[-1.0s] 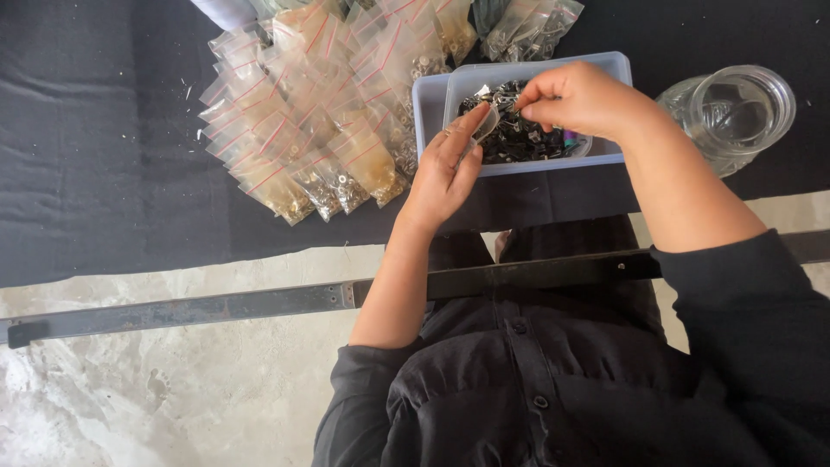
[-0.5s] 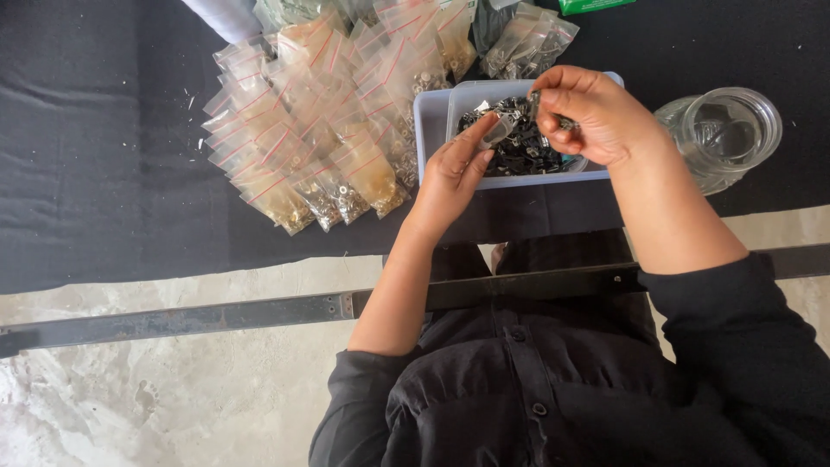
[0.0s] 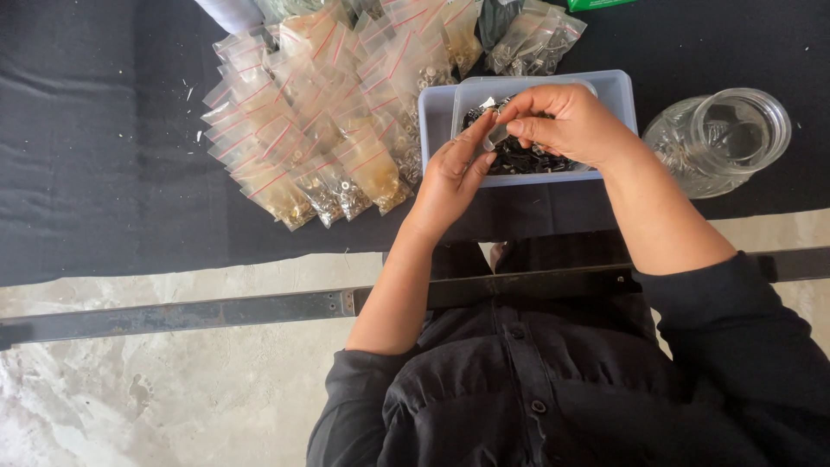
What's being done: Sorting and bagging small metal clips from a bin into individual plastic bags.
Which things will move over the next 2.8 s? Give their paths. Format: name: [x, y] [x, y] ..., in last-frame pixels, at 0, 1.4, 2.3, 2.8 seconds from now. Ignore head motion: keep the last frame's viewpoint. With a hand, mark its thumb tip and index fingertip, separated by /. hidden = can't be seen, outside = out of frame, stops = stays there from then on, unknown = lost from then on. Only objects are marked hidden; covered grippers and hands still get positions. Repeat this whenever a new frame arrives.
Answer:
bunch of small metal clips: hidden [551, 140] [554, 142] [543, 115]
right hand: [509, 125]/[500, 121] [555, 133]/[523, 124] [521, 118]/[507, 119] [523, 122]/[507, 119]

